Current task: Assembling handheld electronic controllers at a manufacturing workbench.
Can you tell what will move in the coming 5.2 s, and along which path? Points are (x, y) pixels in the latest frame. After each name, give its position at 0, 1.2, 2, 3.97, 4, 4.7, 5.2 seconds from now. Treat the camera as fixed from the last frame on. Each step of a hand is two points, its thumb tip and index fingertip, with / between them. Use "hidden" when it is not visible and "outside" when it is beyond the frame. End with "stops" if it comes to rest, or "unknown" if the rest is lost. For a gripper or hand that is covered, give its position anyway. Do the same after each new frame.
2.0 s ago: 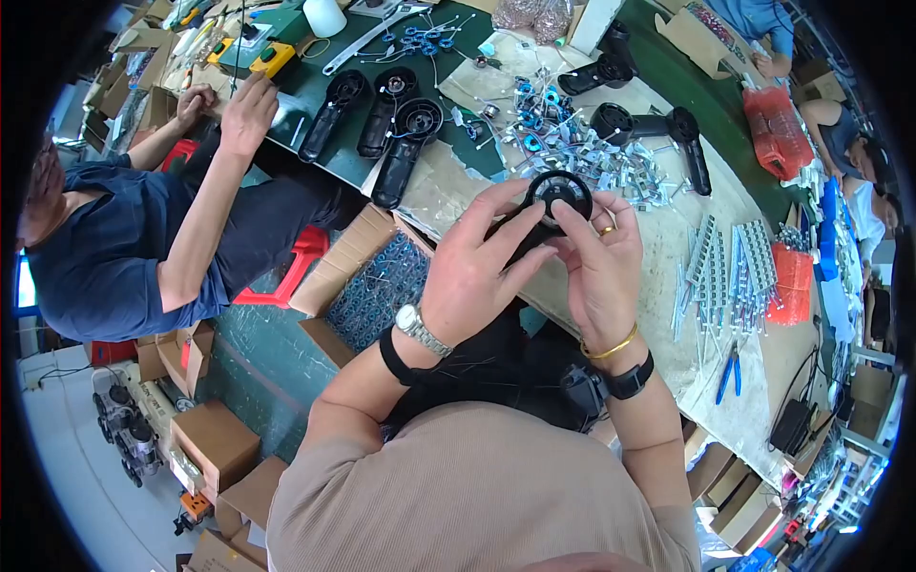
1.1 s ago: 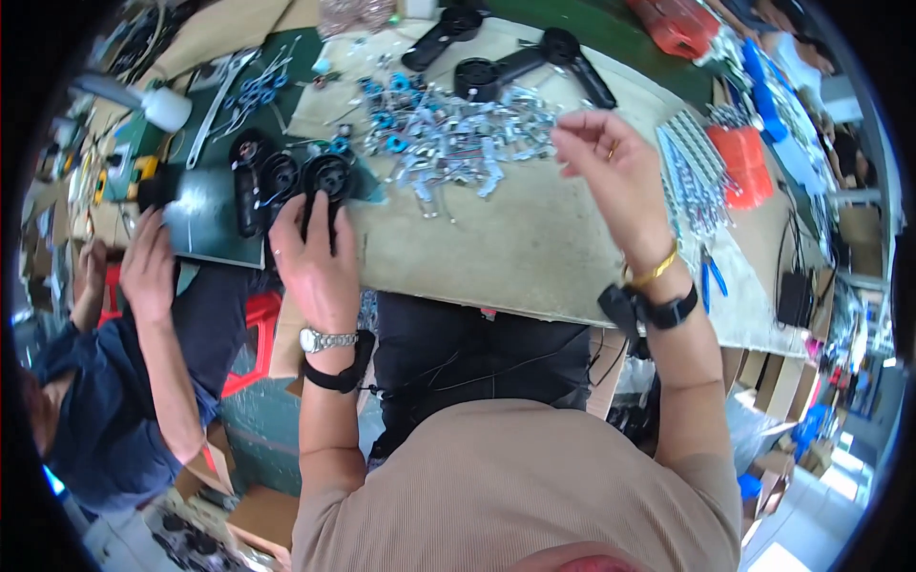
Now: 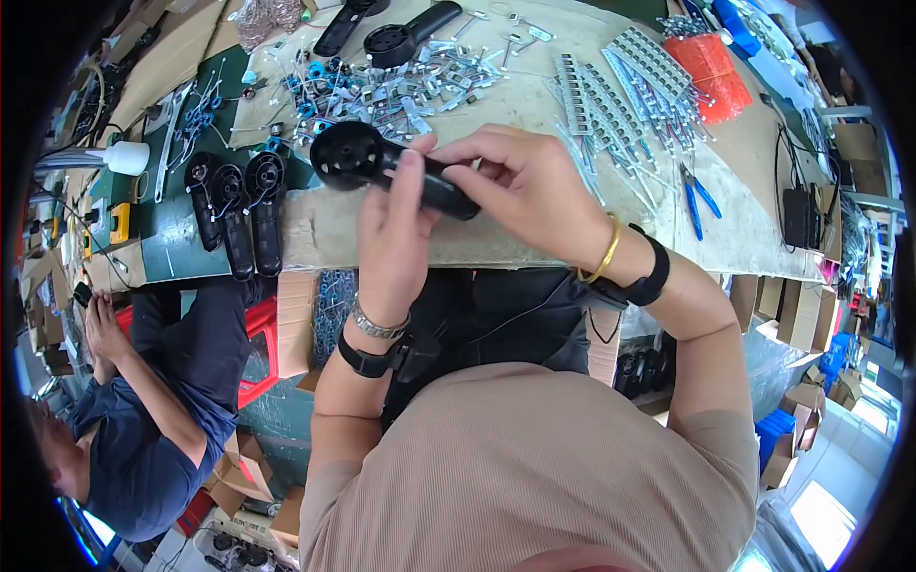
black plastic controller housing: (394, 167) (373, 164) (434, 175) (434, 168) (446, 169) (528, 216) (479, 180)
small white circuit board with wire: (538, 34) (547, 50) (545, 189) (586, 181) (597, 174) (585, 170) (577, 168)
left hand: (411, 162)/(419, 140) (430, 172)/(408, 160) (475, 213)/(446, 184) (487, 210)/(464, 194) (488, 214)/(465, 196) (491, 233)/(505, 182) (482, 175)/(487, 140)
right hand: (458, 157)/(450, 141) (545, 52)/(553, 42) (533, 184)/(531, 159) (567, 177)/(581, 135) (578, 164)/(595, 122) (583, 141)/(592, 123) (573, 123)/(579, 107)

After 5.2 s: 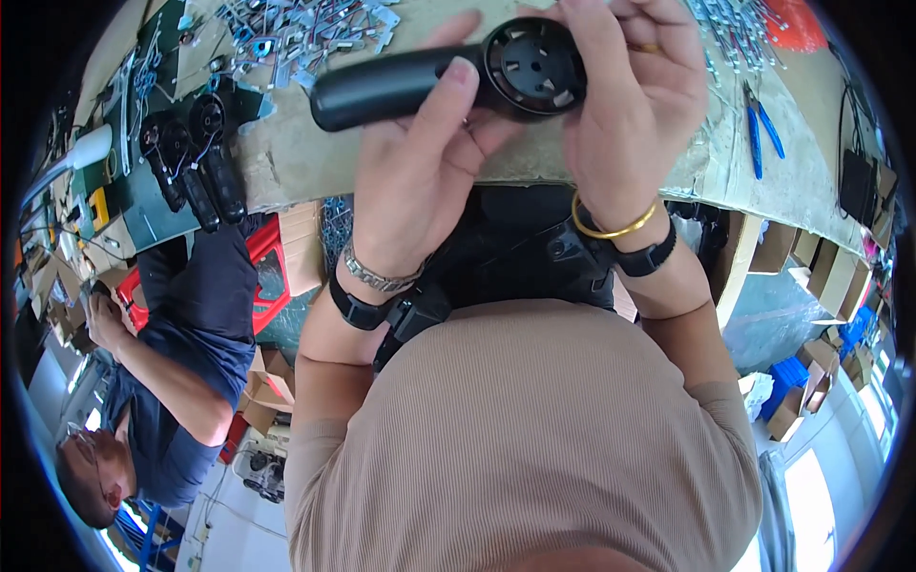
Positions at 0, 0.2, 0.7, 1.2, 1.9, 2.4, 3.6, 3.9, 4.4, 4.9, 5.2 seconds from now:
black plastic controller housing: (451, 80) (409, 72) (411, 103) (413, 111) (413, 91) (417, 78) (426, 105) (427, 96) (443, 74) (448, 163) (413, 181)
small white circuit board with wire: (623, 51) (622, 54) (568, 128) (511, 179) (482, 176) (505, 126) (516, 89) (518, 98) hidden hidden hidden
left hand: (457, 73)/(472, 23) (400, 64)/(430, 25) (414, 101)/(444, 59) (439, 135)/(448, 95) (454, 124)/(418, 91) (479, 128)/(417, 70) (454, 120)/(451, 71) (446, 120)/(452, 67) (347, 129)/(255, 39) (439, 173)/(432, 140) (413, 218)/(409, 178)
right hand: outside (607, 63)/(666, 31) (570, 131)/(578, 140) (542, 196)/(533, 208) (514, 199)/(499, 202) (532, 127)/(528, 128) (521, 101)/(531, 67) (521, 107)/(522, 35) (579, 134)/(558, 93) (539, 190)/(490, 182) (514, 185)/(437, 189)

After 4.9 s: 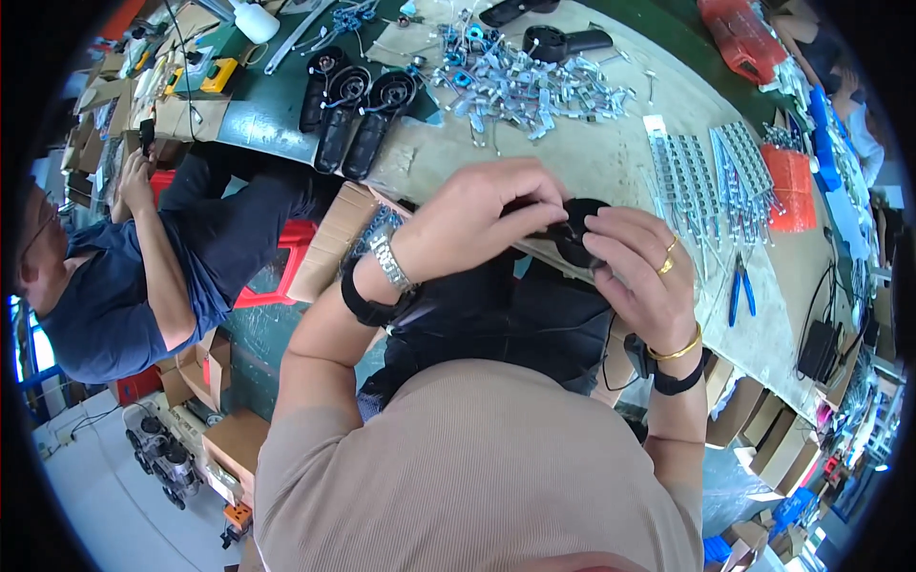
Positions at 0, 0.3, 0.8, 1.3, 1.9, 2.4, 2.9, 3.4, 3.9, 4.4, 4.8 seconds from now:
black plastic controller housing: (551, 229) (529, 226) (263, 96) (274, 93) stops
black plastic controller housing: (567, 43) (567, 43) (567, 43) (567, 43) (567, 43) (573, 39) (612, 134) (471, 154) (480, 159) (560, 168) (565, 195)
small white circuit board with wire: (651, 79) (651, 79) (651, 79) (651, 79) (651, 79) (651, 79) (651, 79) (651, 79) (659, 85) (652, 170) (639, 219)
left hand: (554, 227)/(558, 206) (528, 243)/(543, 217) (268, 104)/(258, 93) (281, 96)/(268, 88) (490, 71)/(490, 43) (557, 53)/(544, 18) (566, 164)/(568, 104) (477, 138)/(494, 150) (509, 172)/(511, 170) (594, 188)/(593, 188) (581, 231)/(574, 228)
right hand: (600, 268)/(591, 239) (589, 257)/(570, 225) (574, 202)/(572, 160) (615, 155)/(617, 123) (615, 110)/(623, 103) (637, 131)/(647, 115) (645, 164)/(648, 147) (602, 130)/(600, 109) (653, 90)/(666, 102) (630, 179)/(620, 174) (636, 224)/(634, 204)

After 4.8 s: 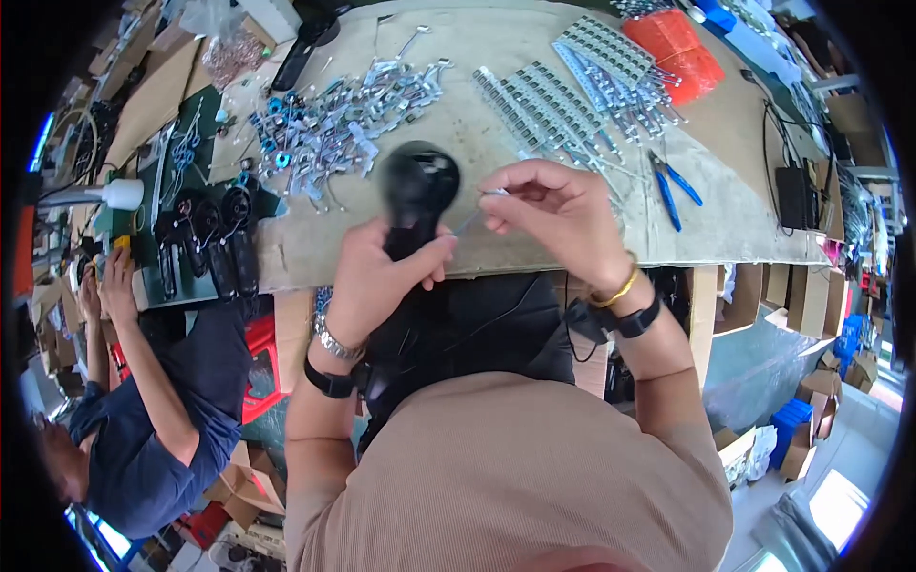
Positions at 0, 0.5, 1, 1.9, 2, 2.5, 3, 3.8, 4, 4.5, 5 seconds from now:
black plastic controller housing: (415, 212) (428, 218) (460, 245) (366, 219) (350, 209) (349, 218) (353, 213) (321, 304) (308, 326) (332, 319) (380, 360)
small white circuit board with wire: (494, 194) (562, 147) (497, 166) (470, 193) (474, 183) (442, 226) (443, 245) hidden hidden hidden (478, 426)
left hand: (445, 238)/(442, 236) (448, 223)/(461, 241) (469, 278)/(457, 221) (365, 217)/(376, 180) (350, 208)/(365, 172) (356, 218)/(361, 180) (381, 224)/(362, 184) (339, 298)/(359, 302) (322, 316)/(345, 313) (347, 311)/(369, 303) (416, 360)/(393, 337)
right hand: (491, 203)/(482, 182) (543, 169)/(536, 147) (495, 175)/(500, 164) (462, 199)/(467, 179) (462, 196)/(467, 177) (452, 231)/(454, 220) (448, 242)/(438, 236) (420, 375)/(429, 366) (416, 406)/(428, 400) (441, 408)/(447, 400) (481, 436)/(488, 449)

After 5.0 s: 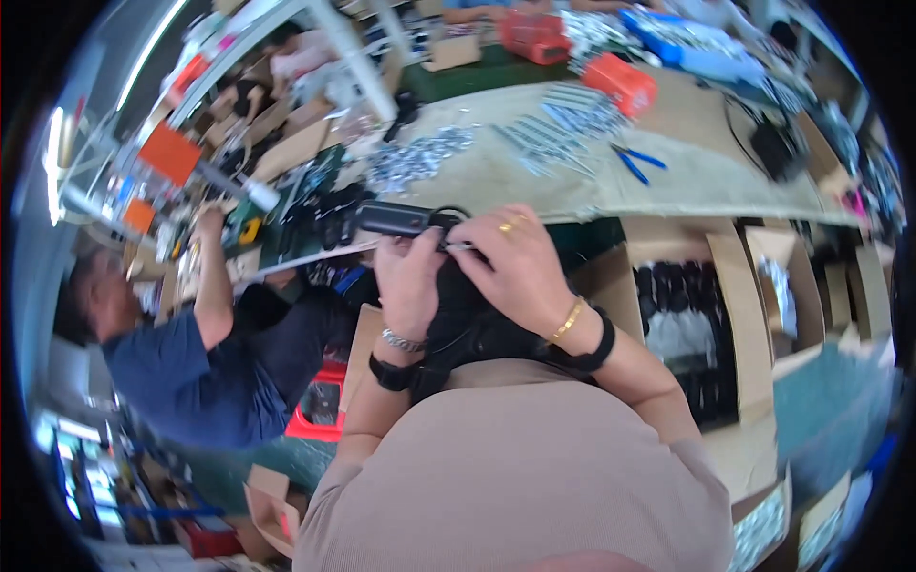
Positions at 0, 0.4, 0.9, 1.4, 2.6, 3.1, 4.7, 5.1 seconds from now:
black plastic controller housing: (411, 223) (399, 217) (404, 205) (418, 195) (408, 196) (410, 198) (391, 172) (405, 170)
small white circuit board with wire: (461, 246) (442, 231) hidden hidden hidden hidden hidden hidden
left hand: (433, 230)/(423, 221) (427, 223)/(404, 213) (435, 210)/(409, 201) (451, 203)/(423, 190) (439, 202)/(414, 192) (450, 206)/(419, 192) (421, 172)/(394, 168) (432, 170)/(402, 163)
right hand: (462, 251)/(459, 239) (445, 233)/(439, 224) (445, 206)/(440, 196) (460, 198)/(452, 187) (447, 197)/(436, 185) (459, 207)/(449, 194) (426, 163)/(419, 148) (436, 157)/(430, 145)

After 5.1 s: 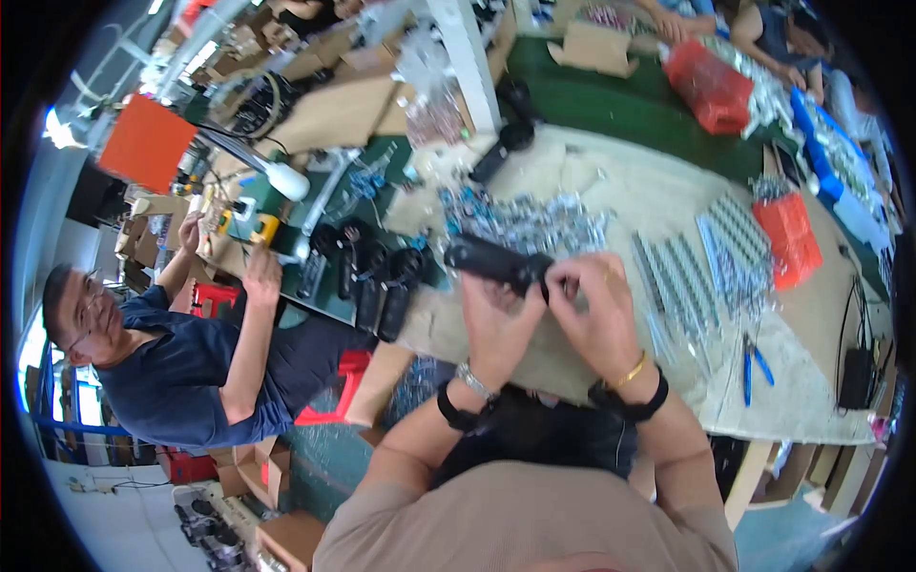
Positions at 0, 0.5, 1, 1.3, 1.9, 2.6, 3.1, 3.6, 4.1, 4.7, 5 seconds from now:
black plastic controller housing: (498, 266) (511, 256) stops
left hand: (537, 285)/(496, 251) (545, 290)/(515, 244) (547, 291)/(522, 242) (547, 290)/(522, 243) (546, 285)/(524, 247) (549, 285)/(529, 249) (548, 283)/(528, 249) (550, 283)/(531, 250) (549, 283)/(527, 251) (548, 281)/(522, 250) (548, 281)/(520, 248)
right hand: (554, 287)/(556, 275) (568, 282)/(572, 264) (567, 283)/(572, 265) (567, 283)/(574, 265) (566, 286)/(575, 270) (568, 289)/(580, 260) (566, 287)/(577, 259) (569, 287)/(579, 263) (568, 287)/(578, 271) (566, 286)/(579, 274) (567, 284)/(585, 276)

